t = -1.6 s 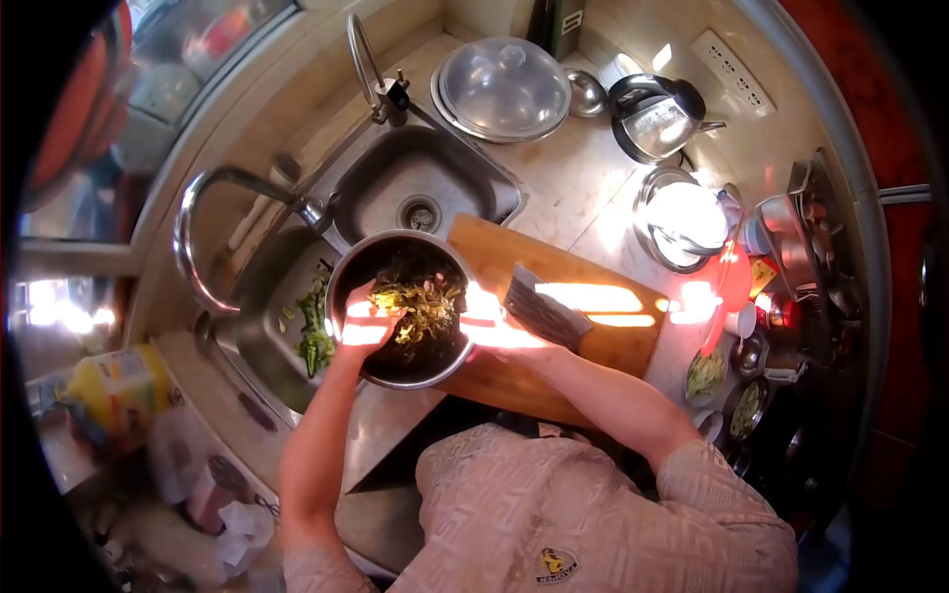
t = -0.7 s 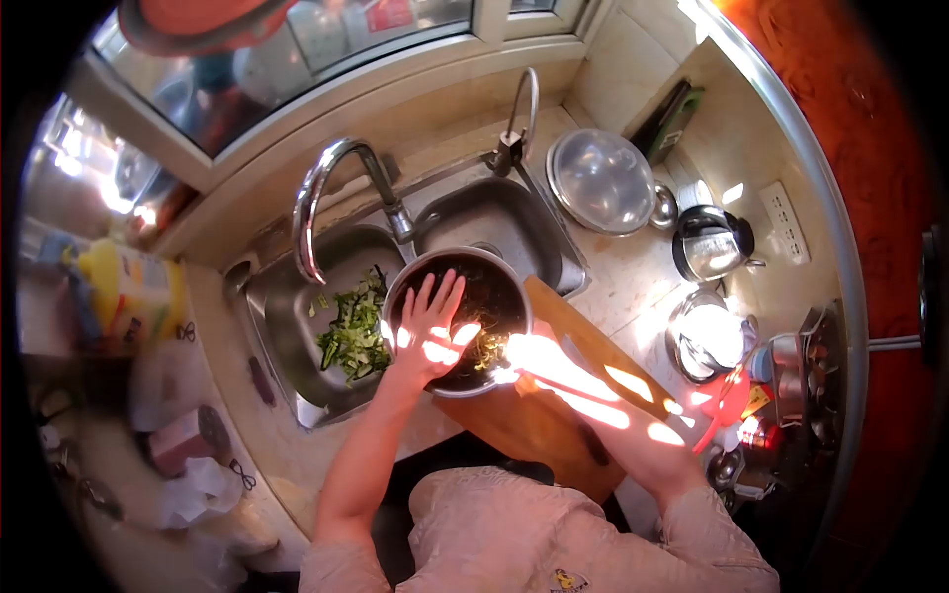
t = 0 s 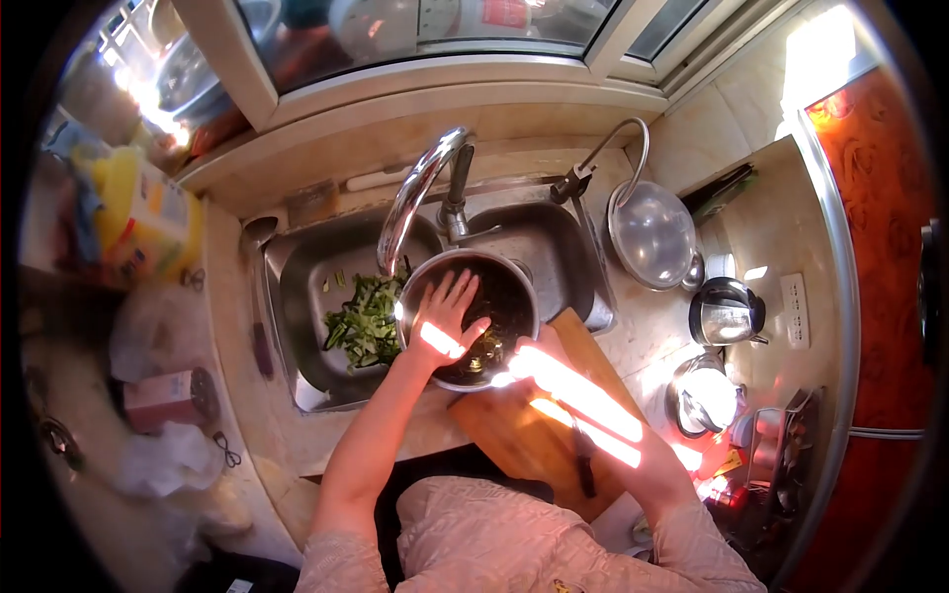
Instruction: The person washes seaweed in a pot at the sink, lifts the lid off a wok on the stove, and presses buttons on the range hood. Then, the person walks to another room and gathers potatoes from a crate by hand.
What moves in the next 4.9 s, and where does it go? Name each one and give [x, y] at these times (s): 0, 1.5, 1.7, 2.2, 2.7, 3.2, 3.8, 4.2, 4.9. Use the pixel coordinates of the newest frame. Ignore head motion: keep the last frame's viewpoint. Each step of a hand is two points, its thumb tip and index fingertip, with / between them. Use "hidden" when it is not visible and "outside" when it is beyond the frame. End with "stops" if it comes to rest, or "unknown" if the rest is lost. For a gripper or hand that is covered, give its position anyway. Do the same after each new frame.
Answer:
round steel pot: [469, 319] [480, 313] [475, 312] [467, 310] [454, 310] [441, 297] [495, 327] [543, 322] [553, 332]
dark green shredded seaweed: [480, 335] [492, 332] [493, 331] [491, 329] [483, 336] [494, 337] [511, 338] [549, 316] [568, 343]
left hand: [485, 321]/[473, 278] [495, 311]/[473, 270] [495, 309]/[473, 269] [488, 307]/[468, 273] [479, 308]/[460, 278] [481, 305]/[466, 290] [502, 362]/[501, 297] [531, 302]/[539, 278] [559, 351]/[556, 343]
right hand: [516, 348]/[509, 334] [532, 316]/[530, 300] [526, 314]/[524, 302] [513, 307]/[517, 288] [483, 308]/[491, 305] [454, 309]/[466, 312] [556, 340]/[568, 348] [581, 360]/[587, 360] [578, 369]/[580, 374]

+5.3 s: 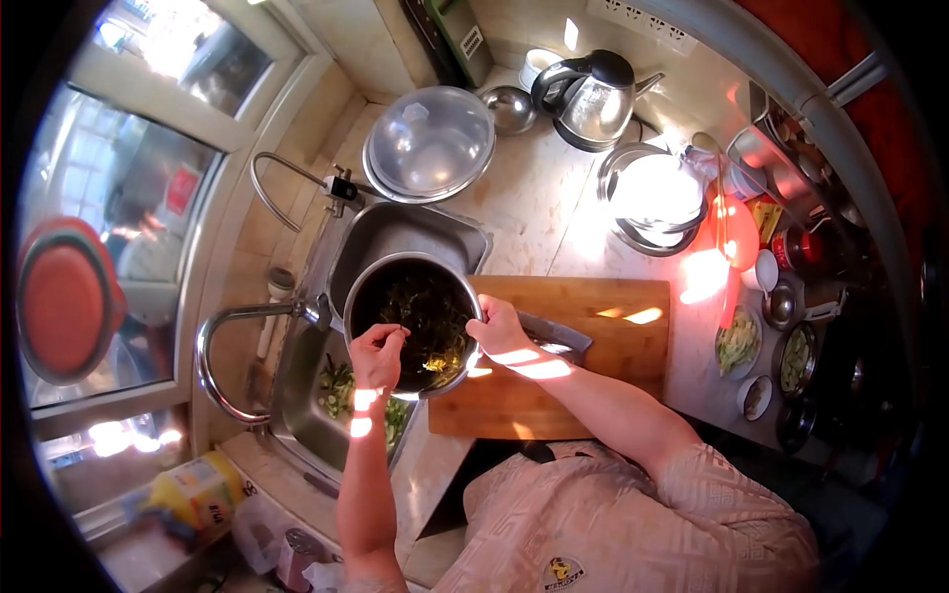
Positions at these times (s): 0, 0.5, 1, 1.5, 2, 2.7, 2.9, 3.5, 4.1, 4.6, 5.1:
round steel pot: [414, 325] [411, 325] [395, 312] [396, 299] [380, 294] [365, 297] [374, 301] [378, 298] [384, 300] [385, 312] [383, 313]
dark green shredded seaweed: [424, 329] [422, 334] [401, 316] [402, 303] [390, 285] [381, 295] [387, 283] [390, 294] [387, 289] [390, 291] [396, 299]
left hand: [399, 332]/[404, 331] [392, 317]/[389, 324] [328, 182]/[329, 177] [357, 184]/[357, 175] [386, 281]/[368, 263] [394, 328]/[381, 274] [388, 290]/[374, 269] [379, 311]/[366, 274] [382, 309]/[373, 285] [386, 297]/[376, 272] [404, 293]/[366, 272]
right hand: [471, 323]/[478, 324] [469, 324]/[477, 326] [450, 317]/[443, 315] [442, 309]/[436, 310] [426, 308]/[431, 308] [416, 303]/[416, 305] [422, 306]/[417, 315] [427, 302]/[434, 302] [433, 301]/[435, 302] stops

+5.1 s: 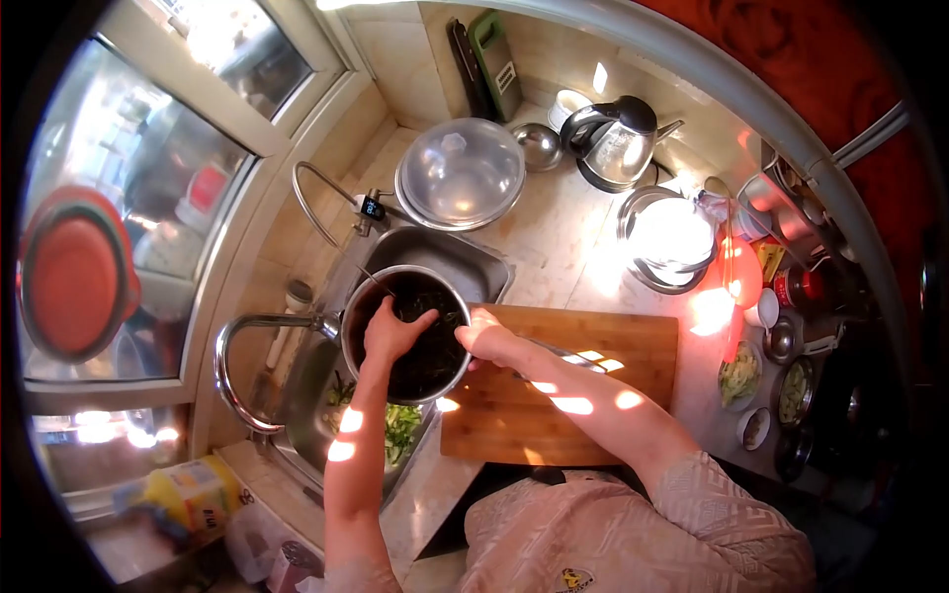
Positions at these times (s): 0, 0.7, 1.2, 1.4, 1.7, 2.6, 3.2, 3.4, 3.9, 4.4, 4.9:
dark green shredded seaweed: [420, 322] [422, 334] [423, 343] [436, 337] [403, 316] [407, 323] [412, 333] [411, 329] [386, 333] [411, 333] [407, 338]
left hand: [429, 316]/[392, 293] [452, 353]/[444, 305] [426, 357]/[412, 307] [439, 353]/[436, 304] [413, 314]/[397, 303] [394, 310]/[380, 292] [378, 249]/[393, 262] [377, 259]/[391, 283] [441, 336]/[441, 323] [414, 341]/[409, 304] [409, 364]/[391, 316]
right hand: [462, 331]/[464, 331] [451, 333]/[443, 326] [463, 336]/[454, 339] [462, 330]/[458, 330] [471, 330]/[468, 331] [447, 326]/[443, 326] [448, 324]/[457, 318] [442, 324]/[453, 319] [444, 327]/[448, 330] [439, 332]/[443, 330] [447, 332]/[442, 334]

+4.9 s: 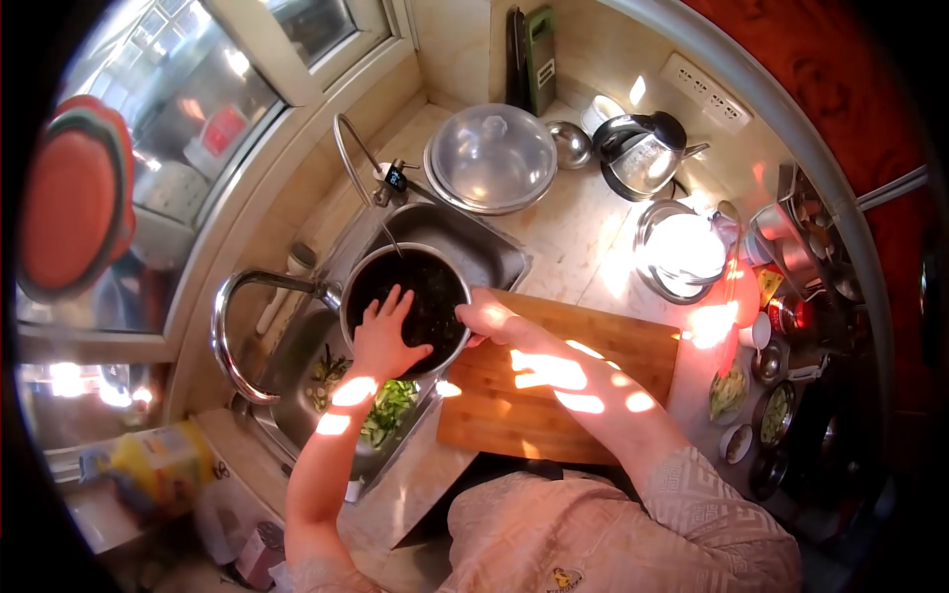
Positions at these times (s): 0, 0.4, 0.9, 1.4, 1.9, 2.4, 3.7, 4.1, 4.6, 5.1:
dark green shredded seaweed: [421, 316] [416, 292] [419, 308] [425, 310] [420, 303] [419, 314] [407, 288] [432, 298] [422, 297] [407, 274]
left hand: [419, 343]/[407, 291] [416, 290]/[408, 272] [411, 309]/[389, 280] [442, 318]/[431, 291] [420, 287]/[408, 275] [436, 347]/[429, 296] [401, 300]/[390, 279] [435, 314]/[429, 278] [429, 338]/[416, 306] [400, 276]/[390, 256]

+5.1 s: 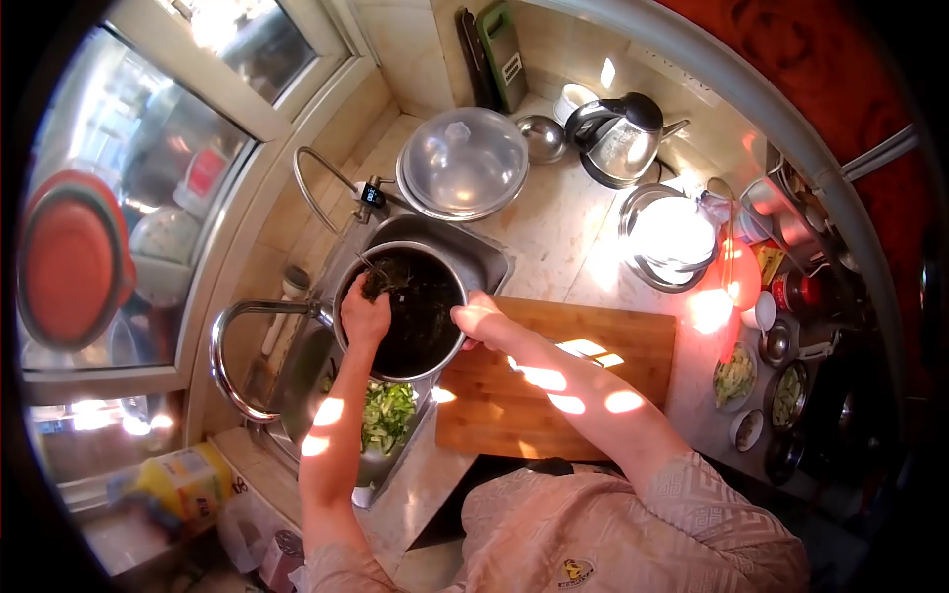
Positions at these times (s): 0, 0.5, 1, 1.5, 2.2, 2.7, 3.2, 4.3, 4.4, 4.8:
round steel pot: [400, 311] [412, 312] [413, 313] [415, 315] stops
dark green shredded seaweed: [389, 289] [384, 296] [434, 302] [395, 304] [413, 300] [385, 304] [389, 300] [396, 303] [388, 305] [414, 309]
left hand: [382, 292]/[372, 273] [366, 297]/[353, 279] [436, 323]/[437, 280] [392, 307]/[377, 292] [408, 297]/[407, 281] [368, 311]/[360, 284] [373, 298]/[358, 270] [364, 308]/[366, 277] [356, 305]/[356, 272] [401, 321]/[396, 292]
right hand: [457, 315]/[454, 316] [470, 308]/[469, 309] [467, 308]/[470, 305] [471, 307]/[473, 308] stops

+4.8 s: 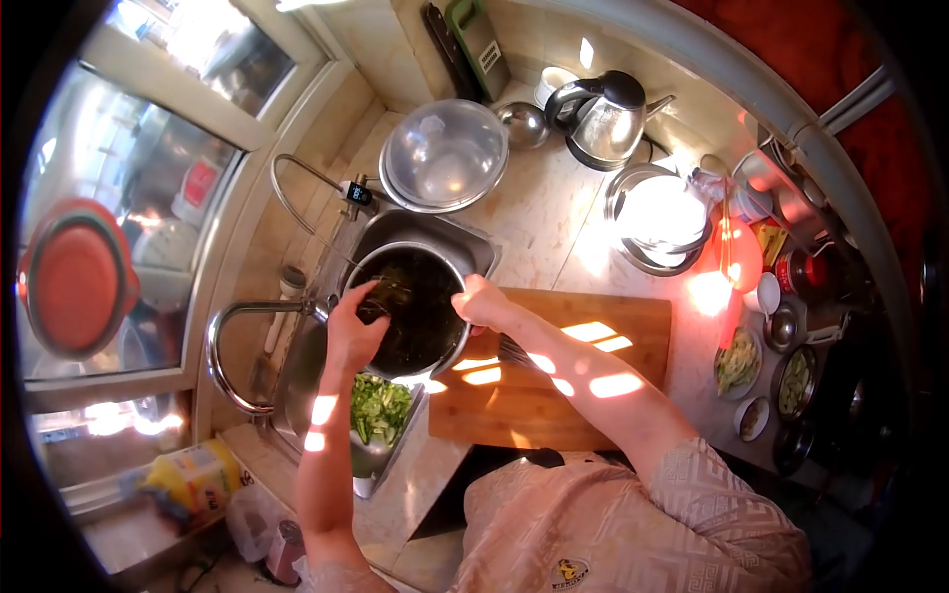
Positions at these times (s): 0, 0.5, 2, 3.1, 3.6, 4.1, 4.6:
dark green shredded seaweed: [394, 302] [418, 296] [408, 300] [414, 303] [416, 310] [415, 304] [422, 311]
left hand: [382, 314]/[376, 287] [409, 301]/[404, 277] [434, 338]/[429, 287] [440, 331]/[417, 285] [425, 325]/[414, 283] [433, 339]/[433, 297] [423, 313]/[409, 279]

